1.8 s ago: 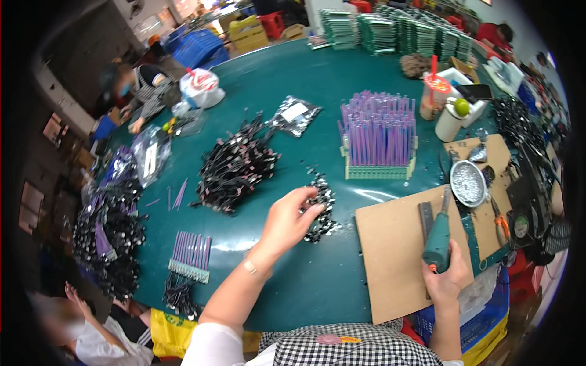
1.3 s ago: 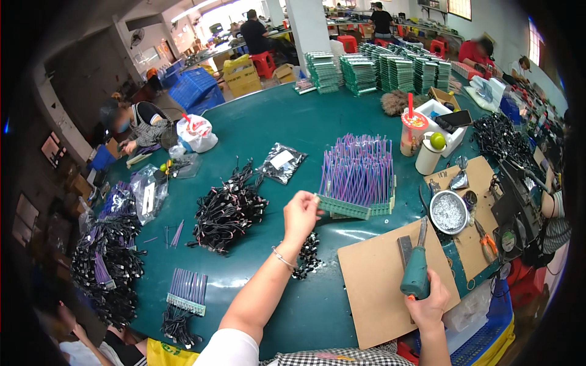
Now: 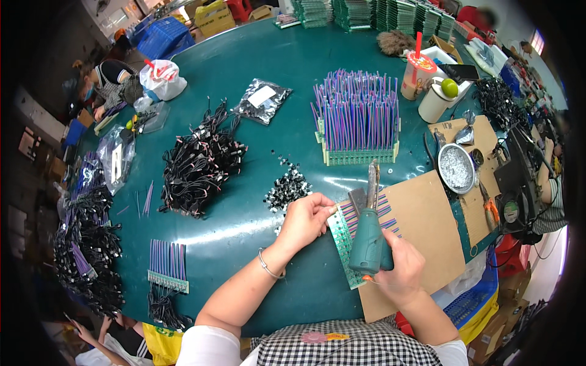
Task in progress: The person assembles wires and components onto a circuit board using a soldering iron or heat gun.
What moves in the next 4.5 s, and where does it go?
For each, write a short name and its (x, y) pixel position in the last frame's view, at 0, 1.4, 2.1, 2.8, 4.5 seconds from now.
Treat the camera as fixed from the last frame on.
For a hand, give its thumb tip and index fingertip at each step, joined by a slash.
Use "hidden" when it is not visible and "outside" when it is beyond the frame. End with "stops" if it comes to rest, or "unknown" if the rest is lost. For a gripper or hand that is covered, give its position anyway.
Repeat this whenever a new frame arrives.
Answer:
green soldering gun: (368, 242) (436, 228) (421, 234) (389, 238) (413, 245)
flat dark metal bar: (362, 209) (374, 239) stops
tiny black and silver component: hidden (283, 239) (318, 259) (360, 275) (328, 215)
left hand: (333, 209)/(333, 209) (280, 242)/(276, 238) (315, 261)/(313, 255) (356, 283)/(353, 274) (320, 214)/(321, 219)
right hand: (376, 260)/(386, 232) (409, 267)/(427, 229) (393, 272)/(402, 237) (366, 273)/(370, 259) (391, 279)/(396, 257)

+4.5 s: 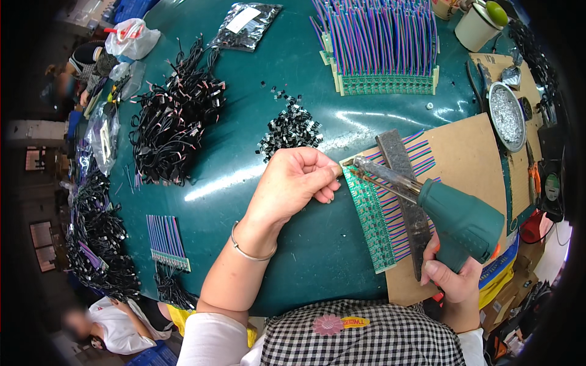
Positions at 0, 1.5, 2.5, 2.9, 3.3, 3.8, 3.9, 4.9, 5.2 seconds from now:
green soldering gun: (461, 221) (461, 222) (543, 187) (546, 212) (531, 220) (518, 225) (518, 224) (446, 234) (471, 230)
tiny black and silver component: hidden hidden hidden hidden (303, 202) (300, 199) (299, 199) (394, 284) (354, 213)
left hand: (335, 168)/(338, 173) (335, 167)/(338, 172) (326, 168)/(328, 173) (312, 165)/(315, 167) (299, 207)/(296, 199) (297, 204)/(287, 200) (296, 205)/(287, 201) (386, 293)/(388, 282) (350, 214)/(354, 217)
right hand: (427, 267)/(436, 233) (428, 268)/(438, 229) (524, 204)/(530, 186) (521, 235)/(526, 205) (500, 259)/(509, 212) (480, 270)/(496, 217) (480, 270)/(496, 217) (402, 288)/(417, 237) (415, 280)/(432, 231)

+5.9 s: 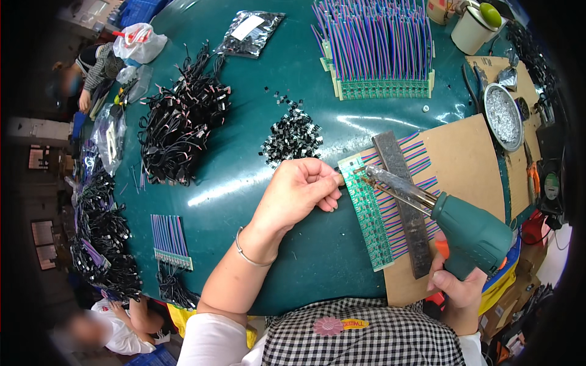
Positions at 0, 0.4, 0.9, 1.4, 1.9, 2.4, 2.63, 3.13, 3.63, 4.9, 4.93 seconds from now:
green soldering gun: (471, 232) (460, 226) (464, 224) (461, 226) (540, 205) (544, 192) (544, 210) (520, 216) (444, 231) (475, 236) (475, 236)
tiny black and silver component: hidden hidden hidden hidden hidden hidden hidden (277, 203) (392, 282) (350, 183) (350, 184)
left hand: (337, 178)/(340, 182) (338, 177)/(339, 183) (340, 176)/(340, 182) (339, 177)/(338, 183) (332, 176)/(332, 182) (322, 174)/(324, 181) (296, 179)/(298, 174) (272, 207)/(265, 205) (383, 281)/(376, 272) (340, 182)/(340, 189) (341, 182)/(340, 189)
right hand: (433, 276)/(444, 235) (427, 268)/(435, 238) (431, 271)/(441, 234) (427, 272)/(441, 233) (510, 244)/(515, 199) (521, 209)/(525, 189) (517, 236)/(522, 206) (481, 264)/(496, 213) (406, 277)/(413, 254) (437, 280)/(454, 233) (437, 281)/(453, 234)

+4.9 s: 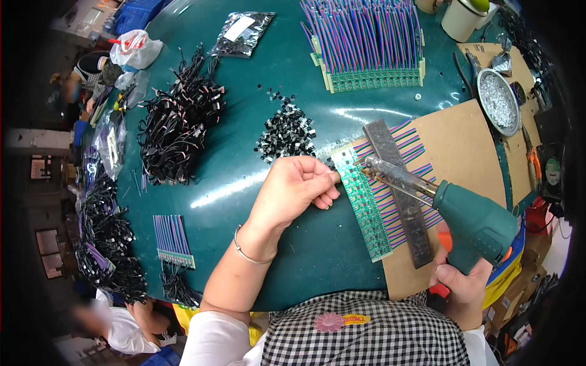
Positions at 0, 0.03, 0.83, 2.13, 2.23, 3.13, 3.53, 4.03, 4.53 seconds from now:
green soldering gun: (474, 222) (474, 222) (461, 222) (556, 185) (541, 162) (499, 213) (495, 211) (445, 218) (457, 214)
tiny black and silver component: hidden hidden hidden hidden hidden (293, 199) (276, 192) (403, 285) (395, 276)
left hand: (334, 174)/(335, 181) (335, 174)/(335, 181) (336, 174)/(335, 181) (331, 176)/(329, 183) (329, 176)/(328, 183) (287, 203)/(280, 193) (275, 196)/(269, 195) (388, 291)/(405, 291) (392, 289)/(389, 277)
right hand: (437, 269)/(453, 221) (436, 270)/(451, 222) (429, 266)/(438, 233) (537, 205)/(536, 170) (521, 175)/(527, 161) (464, 263)/(480, 210) (462, 261)/(479, 206) (410, 279)/(420, 223) (403, 277)/(425, 216)

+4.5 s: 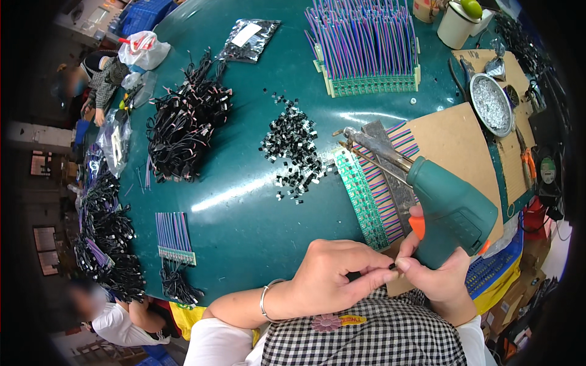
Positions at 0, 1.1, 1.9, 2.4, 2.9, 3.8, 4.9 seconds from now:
green soldering gun: (451, 206) (462, 222) (462, 226) (458, 225) (511, 201) (537, 200) (435, 201)
tiny black and silver component: (393, 266) (347, 180) (349, 179) (348, 179) (346, 179) hidden hidden
left hand: (390, 279)/(388, 267) (338, 180)/(339, 189) (339, 180)/(341, 188) (340, 182)/(341, 189) (339, 178)/(338, 187) (265, 181)/(266, 181) (378, 272)/(377, 257)
right hand: (401, 267)/(420, 209) (429, 267)/(437, 226) (429, 266)/(438, 234) (427, 266)/(435, 233) (478, 248)/(483, 205) (509, 234)/(512, 196) (397, 261)/(404, 225)

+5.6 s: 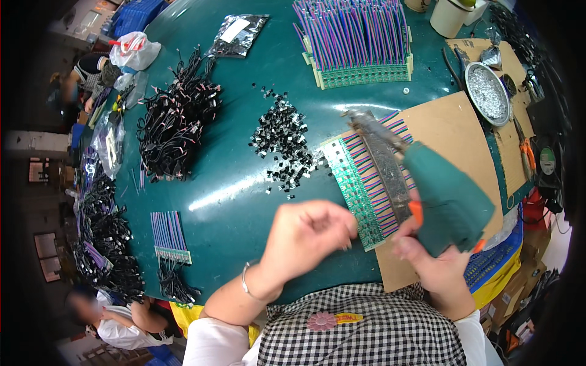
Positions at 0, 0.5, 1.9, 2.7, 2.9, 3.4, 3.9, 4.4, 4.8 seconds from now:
green soldering gun: (446, 199) (467, 222) (458, 226) (532, 159) (537, 169) (519, 187) (503, 198) (425, 200) (430, 208)
tiny black and silver component: (354, 231) (343, 181) (343, 181) (336, 183) (331, 182) hidden hidden hidden hidden
tiny black and silver component: hidden hidden hidden hidden hidden (270, 191) (287, 187) (382, 269) (382, 265)
left hand: (349, 222)/(352, 222) (332, 180)/(332, 188) (333, 182)/(333, 188) (326, 183)/(326, 189) (320, 182)/(322, 185) (266, 198)/(262, 191) (284, 196)/(285, 192) (374, 272)/(376, 267) (373, 270)/(370, 264)
right hand: (398, 245)/(410, 206) (430, 266)/(441, 224) (426, 270)/(434, 234) (514, 176)/(520, 160) (514, 182)/(517, 165) (488, 230)/(494, 187) (469, 246)/(479, 197) (389, 263)/(398, 224) (389, 265)/(397, 212)

